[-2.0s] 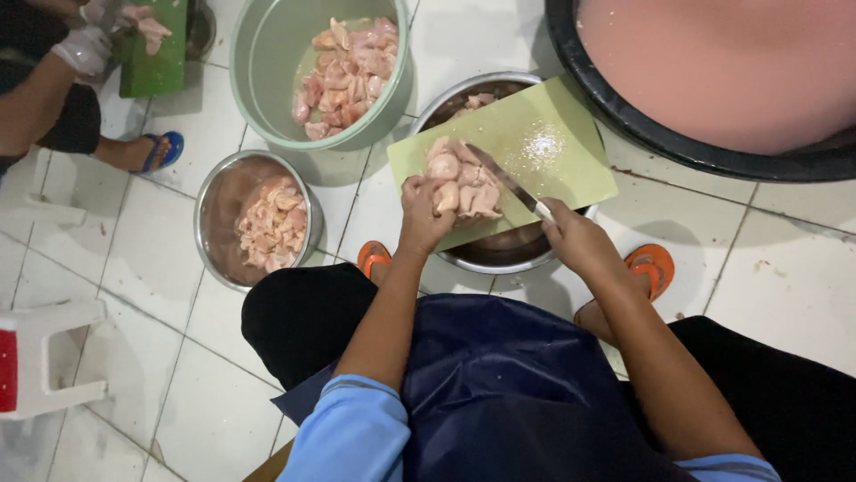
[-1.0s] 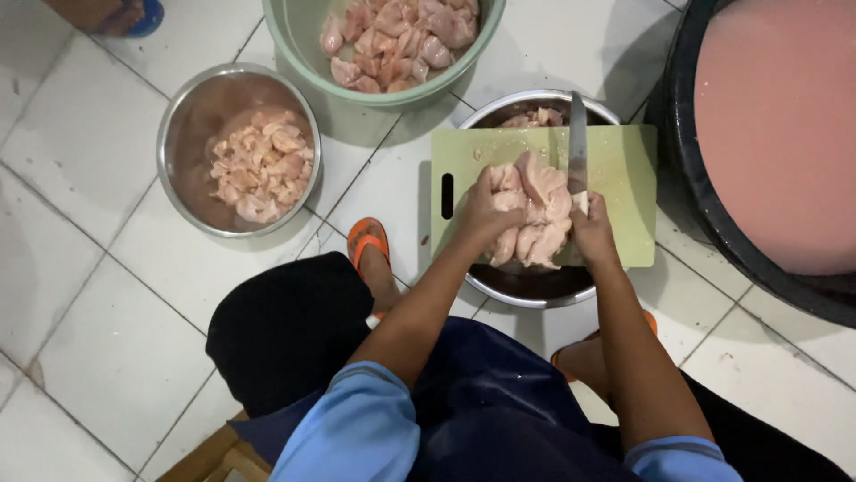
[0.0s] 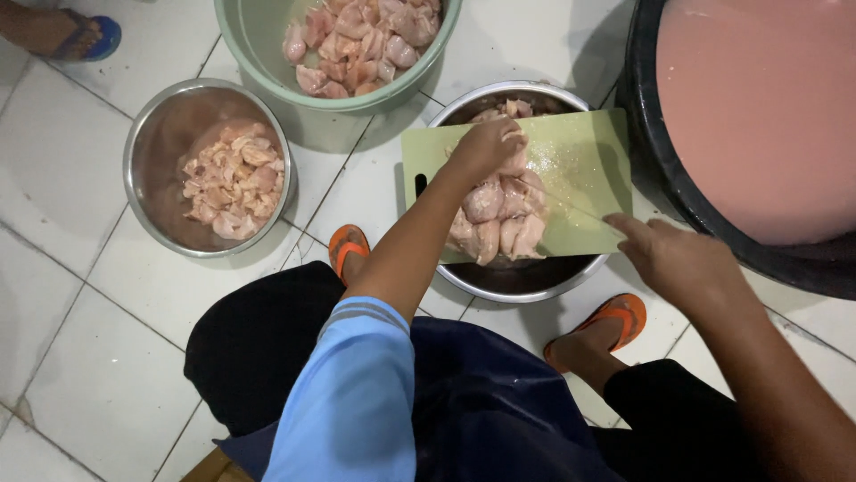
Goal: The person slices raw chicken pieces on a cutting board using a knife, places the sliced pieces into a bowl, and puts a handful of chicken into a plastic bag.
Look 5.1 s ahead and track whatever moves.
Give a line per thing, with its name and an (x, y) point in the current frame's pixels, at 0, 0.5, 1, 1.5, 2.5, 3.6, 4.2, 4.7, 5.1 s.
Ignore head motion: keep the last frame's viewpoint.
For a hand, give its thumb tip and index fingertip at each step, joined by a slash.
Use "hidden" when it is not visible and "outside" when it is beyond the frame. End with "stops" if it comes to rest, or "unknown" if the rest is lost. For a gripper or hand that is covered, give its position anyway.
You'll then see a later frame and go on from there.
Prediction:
knife with white handle: (588, 214) (567, 192) (560, 184) (548, 192) (566, 200) (553, 196) (552, 172) (573, 201) (562, 204)
large clump of raw chicken: (502, 208) (503, 199) (502, 199) (507, 207) (508, 216) (507, 229) stops
left hand: (522, 138)/(520, 129) (523, 127)/(524, 119) (526, 121)/(521, 112) (505, 195)/(484, 176) (507, 219)/(480, 186) (509, 229)/(487, 194) (506, 234)/(494, 202) stops
right hand: (628, 251)/(615, 219) (605, 224)/(594, 198) (651, 222)/(589, 185) (631, 236)/(573, 192) (617, 246)/(591, 202) (634, 218)/(572, 193) (644, 171)/(560, 157) (674, 225)/(594, 194) (635, 233)/(587, 203)

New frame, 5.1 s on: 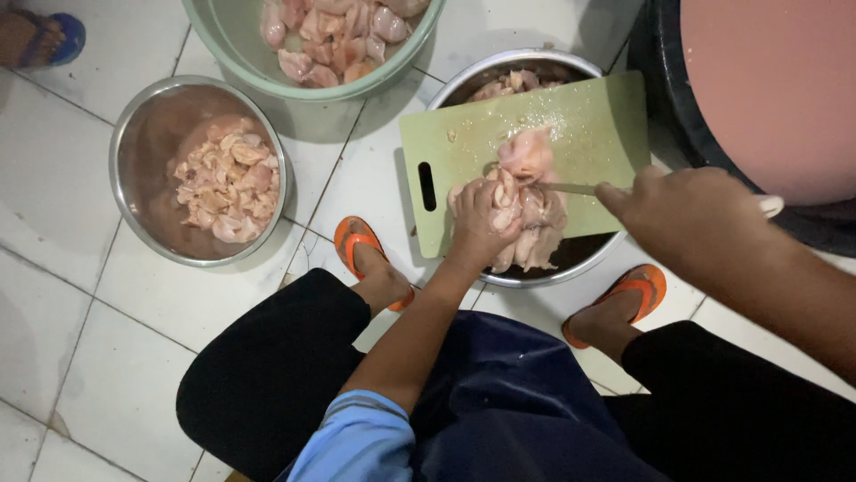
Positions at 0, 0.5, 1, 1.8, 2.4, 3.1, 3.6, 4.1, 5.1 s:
knife with white handle: (582, 189) (599, 177) (590, 186) (593, 205) (570, 207) (570, 204) (542, 196) (601, 196) (555, 172)
raw chicken fillet piece: (527, 151) (527, 151) (527, 151) (527, 151) (527, 151) (527, 151) (527, 151) (510, 145) (541, 76)
left hand: (516, 221)/(499, 188) (518, 225)/(498, 186) (519, 231)/(501, 190) (524, 221)/(497, 189) (519, 217)/(493, 186) (518, 215)/(491, 187) (528, 215)/(500, 189) (492, 174)/(513, 127) (508, 109)/(531, 88)
right hand: (665, 217)/(609, 186) (653, 195)/(626, 170) (714, 175)/(610, 174) (638, 274)/(612, 208) (595, 250)/(594, 221) (609, 238)/(589, 215) (561, 254)/(556, 220) (645, 220)/(617, 199) (612, 215)/(565, 178)

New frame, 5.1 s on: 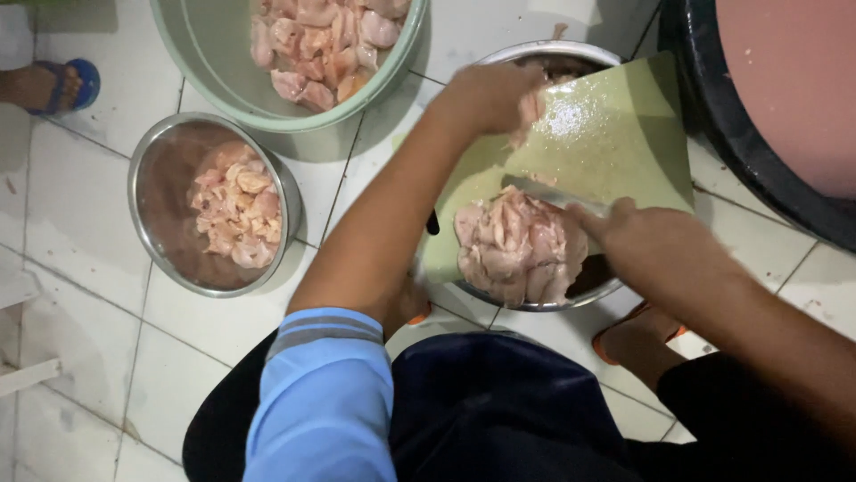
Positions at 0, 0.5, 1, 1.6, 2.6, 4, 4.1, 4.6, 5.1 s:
knife with white handle: (562, 201) (648, 185) (646, 110) (625, 81) (602, 151) (601, 157) (596, 161) (612, 158) (610, 161)
raw chicken fillet piece: (528, 107) (569, 117) (601, 128) (570, 141) (574, 145) (561, 150) (564, 149) (554, 153) (505, 120)
left hand: (505, 128)/(533, 99) (573, 101)/(583, 97) (605, 132)/(595, 93) (573, 139)/(552, 107) (579, 135)/(557, 108) (542, 126)/(521, 123) (555, 133)/(536, 133) (566, 146)/(544, 136) (491, 119)/(503, 86)
right hand: (630, 251)/(574, 208) (677, 224)/(670, 196) (621, 174)/(643, 139) (612, 148)/(628, 101) (600, 219)/(609, 173) (608, 219)/(621, 177) (604, 220)/(613, 180) (613, 213)/(629, 171) (610, 218)/(626, 175)

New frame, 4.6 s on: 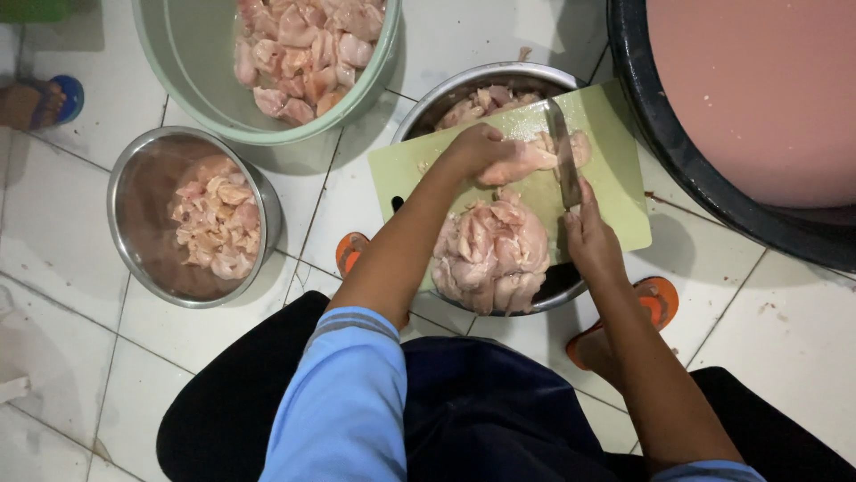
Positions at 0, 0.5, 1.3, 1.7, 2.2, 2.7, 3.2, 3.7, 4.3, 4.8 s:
knife with white handle: (566, 163) (565, 165) (606, 176) (520, 122) (479, 78) (533, 285) (502, 349) (475, 380) (567, 239) (528, 174)
light green cutting board: (512, 185) (512, 185) (504, 193) (504, 188) (501, 195) (487, 207) stops
raw chicken fillet piece: (516, 161) (470, 132) hidden hidden hidden hidden hidden hidden hidden hidden
small chicken skin scrap: (579, 149) (579, 149) (579, 149) (543, 159) (505, 120) hidden hidden hidden hidden hidden
left hand: (525, 153)/(506, 146) (457, 131)/(467, 101) (436, 185)/(402, 150) (396, 223)/(371, 200) (397, 225)/(370, 202) (494, 284)/(464, 221) (478, 271)/(458, 220) (483, 279)/(457, 231) (482, 295)/(446, 236) (441, 233)/(438, 222)
right hand: (570, 214)/(582, 175) (567, 219)/(579, 179) (611, 232)/(623, 210) (534, 177)/(543, 152) (497, 129)/(507, 103) (553, 362)/(552, 304) (541, 441)/(484, 349) outside/(453, 381) (565, 297)/(584, 252) (525, 221)/(525, 216)

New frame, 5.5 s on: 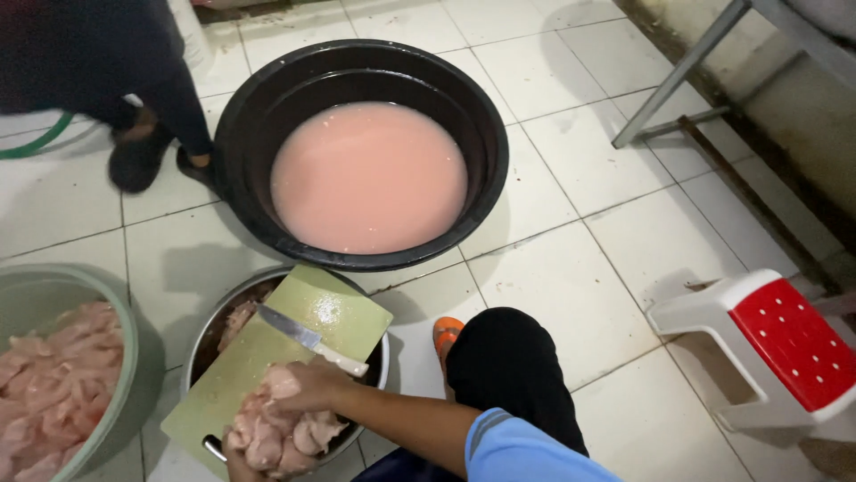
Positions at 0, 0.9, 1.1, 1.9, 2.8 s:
large clump of raw chicken: (284, 422) (301, 329) (318, 243) (381, 218) (332, 268)
red-printed plastic bag of chicken: hidden outside outside outside (168, 424)
left hand: (236, 428)/(251, 427) (285, 328)/(276, 315) (289, 227)/(300, 225) (360, 195)/(366, 213) (205, 372)/(187, 374)
right hand: (266, 413)/(280, 371) (274, 330)/(275, 288) (306, 214)/(316, 190) (387, 201)/(403, 221) (183, 365)/(193, 348)

